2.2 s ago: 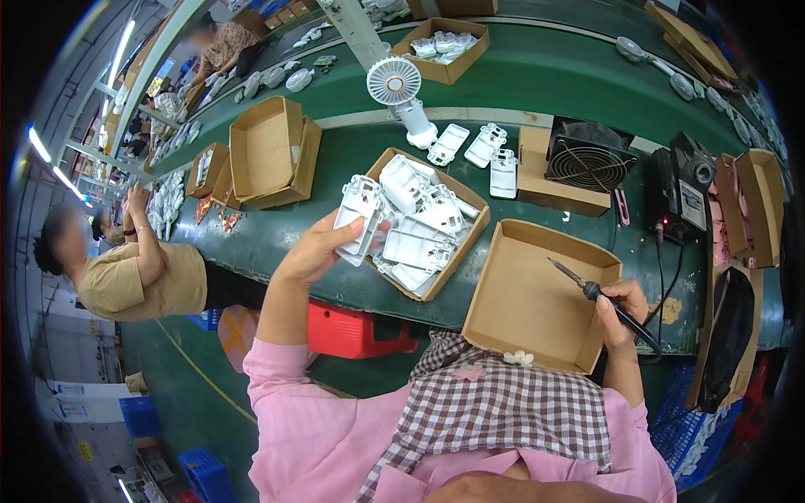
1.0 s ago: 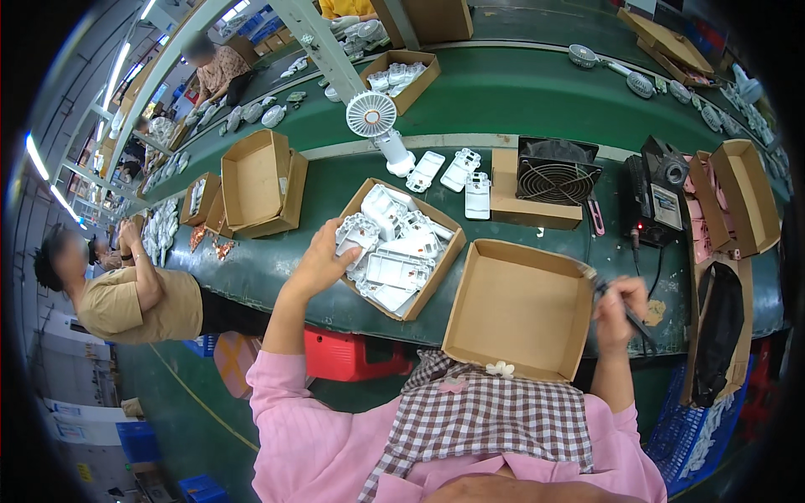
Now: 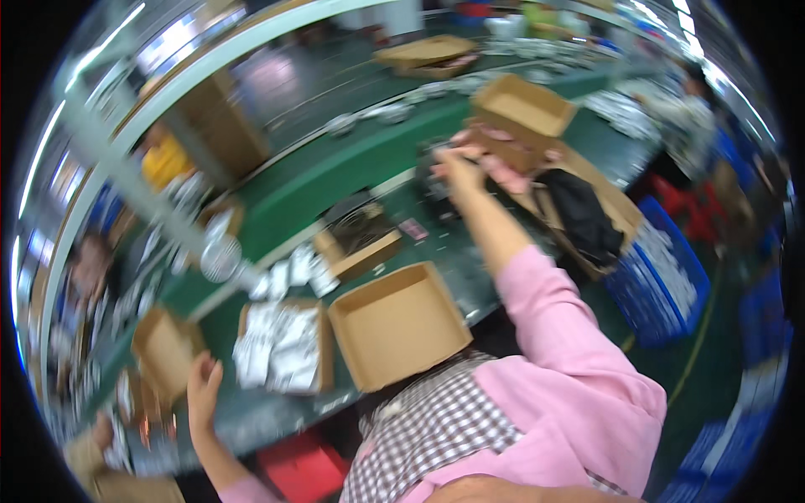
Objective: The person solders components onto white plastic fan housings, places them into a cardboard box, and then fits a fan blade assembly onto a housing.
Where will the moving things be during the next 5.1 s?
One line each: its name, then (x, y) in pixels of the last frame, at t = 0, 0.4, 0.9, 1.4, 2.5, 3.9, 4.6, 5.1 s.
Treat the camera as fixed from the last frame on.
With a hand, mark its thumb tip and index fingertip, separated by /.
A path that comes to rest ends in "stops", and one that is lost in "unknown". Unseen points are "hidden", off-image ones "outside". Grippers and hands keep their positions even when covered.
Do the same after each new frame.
white handheld fan: (229, 265) (229, 265) (231, 268) (229, 228) (227, 181) (266, 193) (245, 197) hidden
left hand: (219, 369)/(209, 354) (221, 303)/(217, 303) (268, 296)/(265, 292) (232, 271)/(238, 273) (210, 230)/(233, 223) (205, 318)/(208, 315) (207, 302)/(203, 297) (160, 232)/(175, 249)
right hand: (441, 152)/(447, 153) (319, 206)/(326, 183) (225, 281)/(227, 236) (224, 222)/(251, 203) (243, 179)/(248, 142) (272, 190)/(277, 195) (257, 205)/(250, 201) (242, 197)/(241, 191)

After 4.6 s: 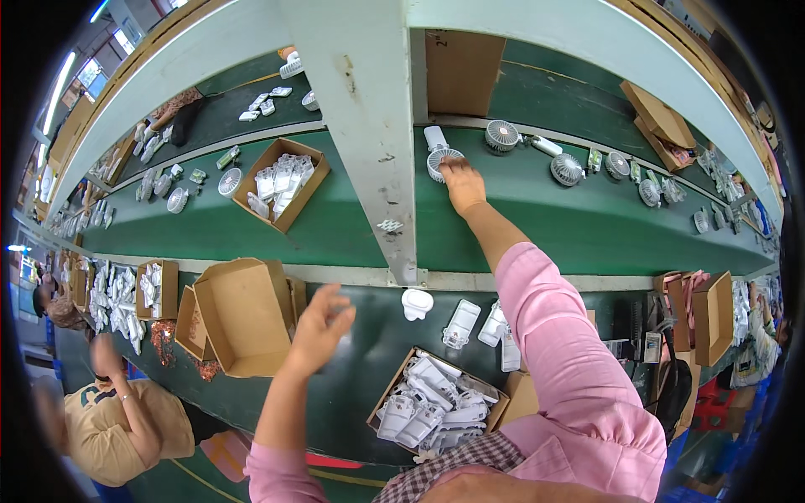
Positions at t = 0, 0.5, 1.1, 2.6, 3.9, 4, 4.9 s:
white handheld fan: (443, 157) hidden hidden hidden (345, 315) stops
white handheld fan with orange ring: hidden (285, 97) (272, 149) (488, 497) (434, 281) (434, 282) (420, 295)
white fan base: (416, 303) (416, 303) (416, 303) hidden (435, 314) (436, 314) (428, 320)
left hand: (350, 313)/(339, 288) (293, 133)/(299, 153) (282, 144)/(270, 154) (435, 479)/(495, 404) (430, 319)/(420, 283) (431, 320)/(422, 283) (436, 327)/(412, 291)
right hand: (451, 176)/(444, 163) (449, 168)/(449, 154) (490, 233)/(474, 210) outside/(451, 500) (433, 293)/(443, 246) (433, 292)/(444, 245) (423, 304)/(403, 264)

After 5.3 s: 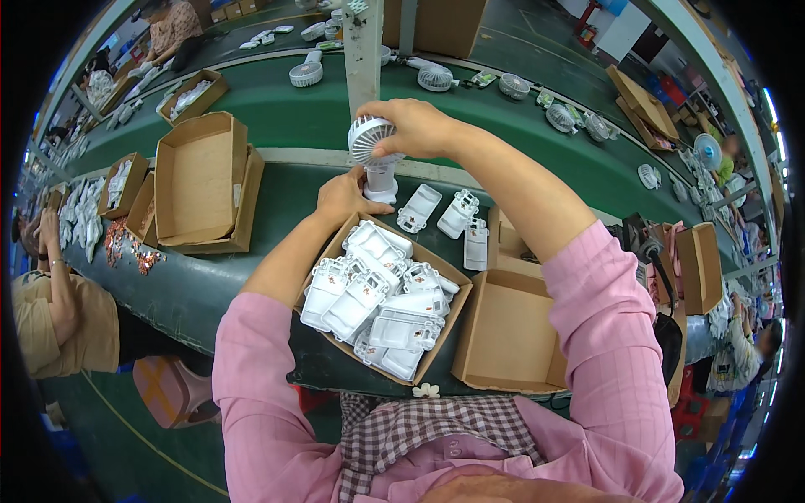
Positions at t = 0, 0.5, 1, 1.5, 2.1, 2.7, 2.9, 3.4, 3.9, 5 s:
white fan base: (380, 194) (385, 202) (390, 204) (391, 203) (385, 201) (388, 201) stops
white plastic housing: (419, 209) (419, 209) (419, 209) (410, 221) (390, 215) (389, 212) (395, 210) (398, 210) stops
left hand: (389, 212)/(366, 178) (389, 207)/(374, 183) (398, 183)/(391, 169) (397, 180)/(388, 163) (397, 179)/(389, 168) (394, 178)/(386, 166) (397, 176)/(389, 164) (394, 173)/(388, 164) (355, 172)/(333, 152) (386, 419)/(368, 397)
right hand: (379, 153)/(363, 118) (374, 147)/(379, 106) (421, 177)/(419, 142) (414, 226)/(418, 199) (408, 201)/(422, 192) (410, 199)/(416, 189) (420, 200)/(423, 190) (421, 191)/(426, 175) (434, 198)/(438, 178) (576, 362)/(575, 350)

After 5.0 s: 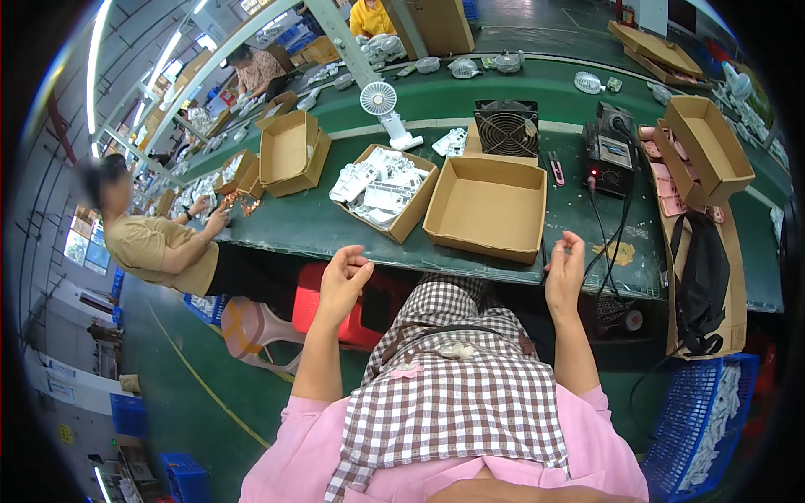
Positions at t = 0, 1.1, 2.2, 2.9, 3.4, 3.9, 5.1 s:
shallow cardboard box: (488, 207) (487, 206) (470, 193) (470, 191) (464, 194) (458, 195) (462, 170)
stack of white housings: (384, 200) (384, 200) (384, 200) (388, 202) (387, 200) (368, 226) (450, 188)
left hand: (368, 265)/(360, 250) (368, 190)/(357, 179) (354, 201)/(346, 183) (372, 219)/(382, 195) (375, 216)/(382, 177) (368, 247)/(364, 216) (450, 204)/(447, 178)
right hand: (562, 243)/(563, 235) (551, 245)/(555, 245) (537, 224)/(549, 211) (540, 231)/(549, 217) (539, 241)/(548, 223) (534, 244)/(541, 226) (621, 122)/(629, 128)

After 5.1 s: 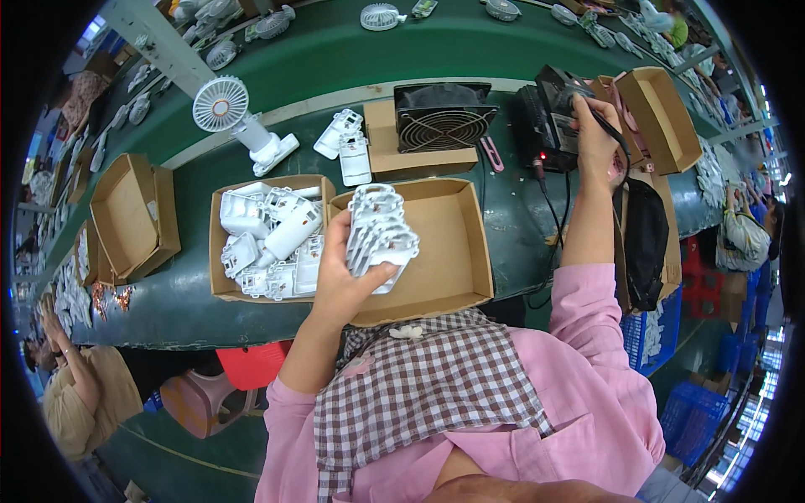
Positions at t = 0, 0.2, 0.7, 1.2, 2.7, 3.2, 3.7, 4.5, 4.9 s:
soldering iron: (594, 113) (617, 154) (475, 225) (498, 207) (480, 239) (479, 238) (477, 236) (482, 243) (478, 244)
stack of white housings: (380, 233) (374, 220) (370, 202) (382, 210) (394, 204) stops
left hand: (394, 265)/(366, 213) (389, 238)/(364, 200) (389, 213)/(361, 186) (402, 224)/(376, 194) (415, 216)/(384, 190) (416, 222)/(385, 191) (417, 222)/(387, 192) (398, 214)/(380, 193) (398, 216)/(381, 196)
right hand: (578, 97)/(583, 101) (610, 128)/(614, 136) (472, 221)/(486, 221) (501, 196)/(508, 202) (470, 231)/(485, 237) (471, 231)/(486, 235) (469, 231)/(483, 235) (476, 237)/(490, 241) (469, 235)/(485, 240)

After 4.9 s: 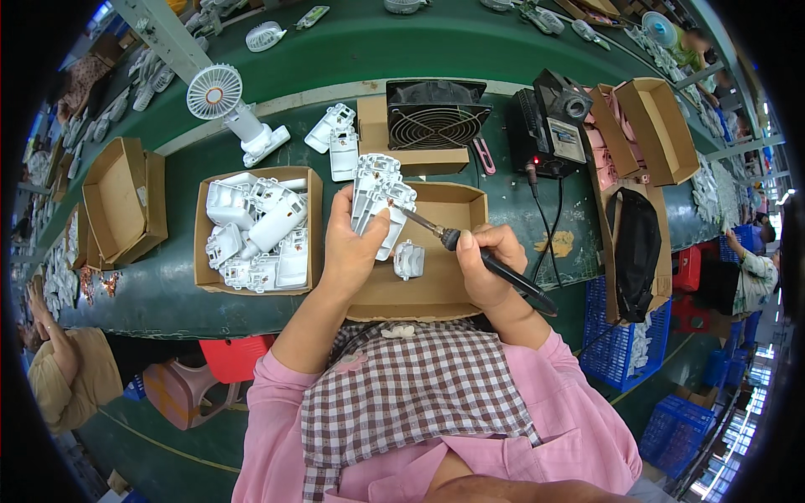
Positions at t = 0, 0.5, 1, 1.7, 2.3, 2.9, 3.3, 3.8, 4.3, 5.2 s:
right hand: (458, 237)/(474, 243) (457, 237)/(473, 242) (455, 237)/(471, 241) (473, 245)/(487, 244) (453, 242)/(471, 246) (447, 241)/(467, 245) (452, 239)/(468, 243) (449, 238)/(465, 242) (469, 242)/(482, 244) (456, 235)/(472, 241)

